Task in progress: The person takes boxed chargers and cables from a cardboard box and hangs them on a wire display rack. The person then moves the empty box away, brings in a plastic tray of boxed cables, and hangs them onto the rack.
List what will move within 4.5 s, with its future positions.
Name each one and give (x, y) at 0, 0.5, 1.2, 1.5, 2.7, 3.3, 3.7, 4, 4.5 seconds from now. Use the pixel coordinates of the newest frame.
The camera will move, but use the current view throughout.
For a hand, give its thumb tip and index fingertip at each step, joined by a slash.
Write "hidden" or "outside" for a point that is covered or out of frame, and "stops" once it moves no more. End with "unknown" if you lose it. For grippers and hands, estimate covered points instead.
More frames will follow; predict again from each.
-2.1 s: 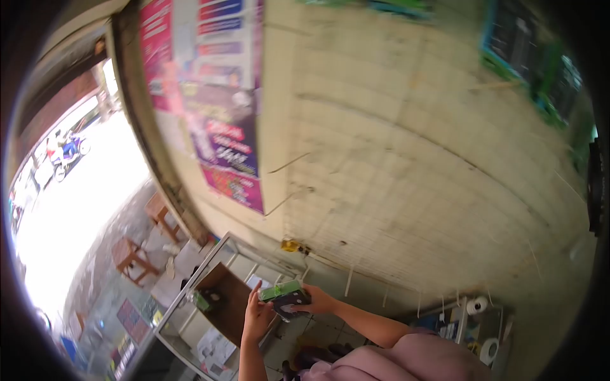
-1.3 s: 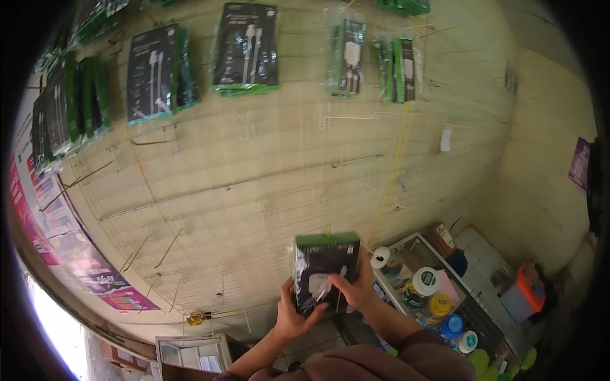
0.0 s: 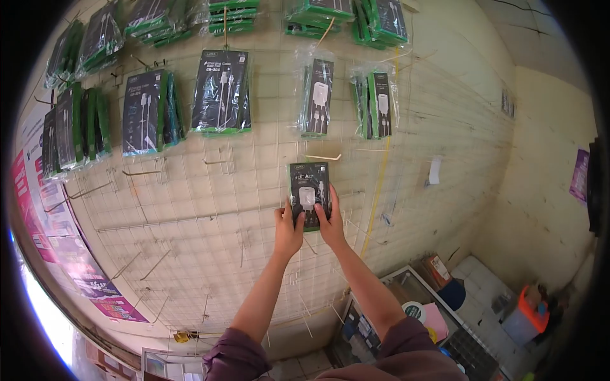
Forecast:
black and green charger box: outside outside outside outside (162, 380) (225, 349) (307, 304) (331, 226) (328, 205)
left hand: (302, 215)/(285, 197) (291, 261)/(283, 245) outside outside (151, 377)/(139, 374) (214, 342)/(197, 331) (301, 328)/(270, 302) (322, 255)/(292, 224) (327, 230)/(299, 201)
right hand: (318, 205)/(330, 185) (337, 242)/(347, 233) outside outside (146, 377)/(138, 363) (228, 353)/(225, 338) (307, 314)/(309, 301) (335, 237)/(336, 229) (336, 210)/(333, 209)

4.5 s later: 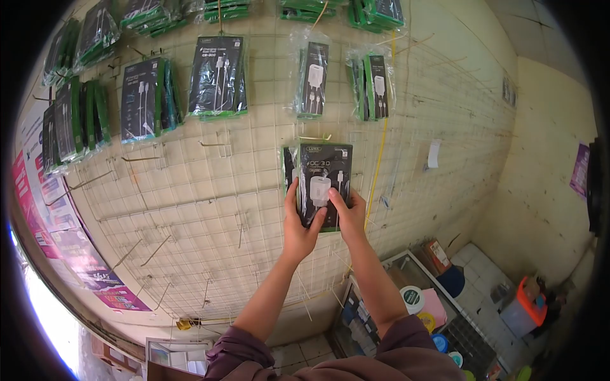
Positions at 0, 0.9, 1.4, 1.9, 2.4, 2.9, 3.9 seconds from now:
black and green charger box: (324, 186) (311, 177) stops
black and green cable box: outside outside outside outside outside outside (185, 326)
left hand: (323, 210)/(295, 181) (300, 263)/(281, 241) (192, 379)/(173, 373) outside outside outside (160, 316)/(163, 311)
right hand: (332, 190)/(329, 188) (320, 241)/(339, 227) (185, 377)/(179, 361) outside outside (157, 379)/(146, 376) (198, 343)/(199, 313)

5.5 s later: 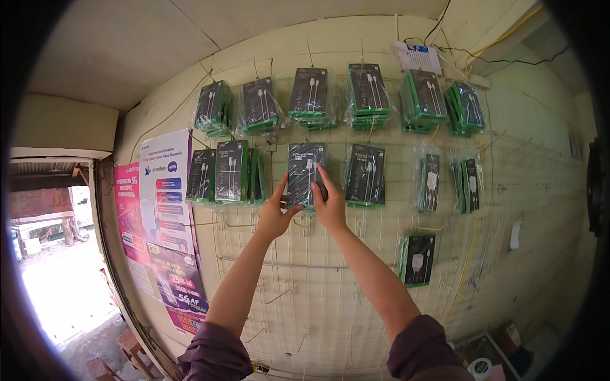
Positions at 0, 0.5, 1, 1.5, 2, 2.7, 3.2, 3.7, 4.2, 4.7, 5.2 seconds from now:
left hand: (301, 210)/(285, 174) (262, 261)/(258, 241) outside outside outside outside outside unknown
right hand: (312, 186)/(318, 165) (317, 252)/(319, 230) outside/(255, 374) outside outside outside outside unknown

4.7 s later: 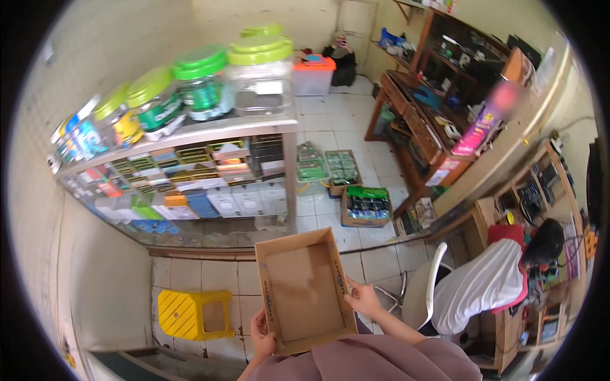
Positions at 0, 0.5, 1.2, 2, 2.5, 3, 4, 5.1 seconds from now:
open brown cardboard box: (304, 290) (341, 238) (328, 206) (323, 210) stops
clear plastic tray of boxed cables with yellow handles: (311, 164) (311, 164) (311, 164) (311, 164) (311, 164) (311, 164) (342, 145) (323, 292)
black and green cable box: hidden hidden (309, 167) (309, 167) (309, 167) (308, 170) (339, 154) (314, 313)
left hand: (274, 335)/(264, 310) (315, 263)/(310, 244) (316, 223)/(308, 206) (310, 220)/(307, 209) (305, 182)/(300, 177) (296, 176)/(294, 176) (316, 159)/(316, 159) (281, 317)/(281, 312)
right hand: (346, 297)/(345, 276) (370, 247)/(372, 234) (347, 209)/(348, 201) (339, 214)/(343, 207) (335, 178)/(336, 177) (327, 169)/(327, 169) (366, 158)/(365, 157) (353, 324)/(354, 311)

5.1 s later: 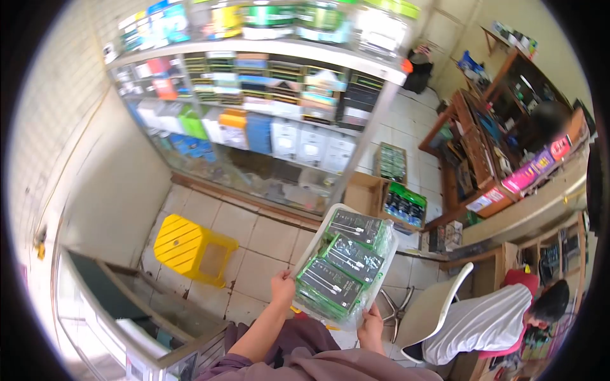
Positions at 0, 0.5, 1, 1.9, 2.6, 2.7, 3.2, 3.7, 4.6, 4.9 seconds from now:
clear plastic tray of boxed cables with yellow handles: (345, 266) (174, 266) (66, 274) (65, 325) (62, 328) stops
black and green cable box: (329, 283) (165, 295) (61, 294) hidden hidden hidden hidden hidden hidden hidden
left hand: (292, 275)/(294, 271) (143, 317)/(142, 302) (68, 339)/(66, 331) unknown
right hand: (362, 310)/(368, 298) (228, 305)/(227, 280) (74, 261)/(71, 248) (59, 315)/(51, 293) (58, 325)/(52, 304) (63, 322)/(58, 305) (139, 202)/(140, 194) (136, 200)/(131, 183) (57, 188)/(50, 179) unknown

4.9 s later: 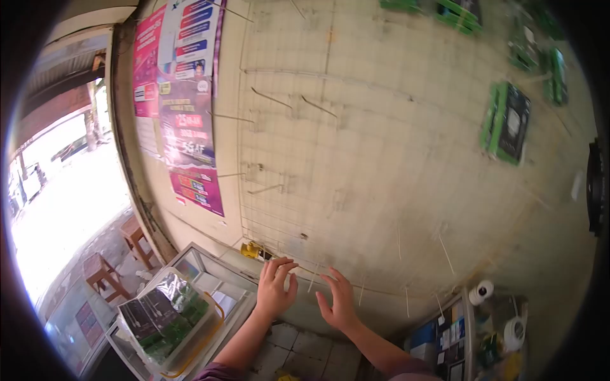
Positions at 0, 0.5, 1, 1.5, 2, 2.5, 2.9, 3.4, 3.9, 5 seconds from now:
black and green cable box: (139, 321) (139, 321) (139, 321) (137, 319) (134, 325) (148, 213) (290, 165) (474, 101) (466, 46) (454, 63)
left hand: (292, 276)/(296, 265) (204, 299)/(198, 282) (148, 319)/(139, 305) (141, 333)/(131, 341) (131, 336)/(124, 344) (125, 208)/(103, 187) (277, 123)/(266, 104) (480, 70)/(448, 48) (462, 50)/(442, 9) (453, 69)/(436, 29)
right hand: (319, 295)/(324, 276) (251, 279)/(248, 255) (169, 295)/(163, 274) (136, 317)/(122, 293) (124, 312)/(120, 297) (171, 201)/(160, 210) (322, 179)/(348, 146) (507, 104)/(507, 84) (488, 48)/(494, 31) (466, 67)/(473, 52)

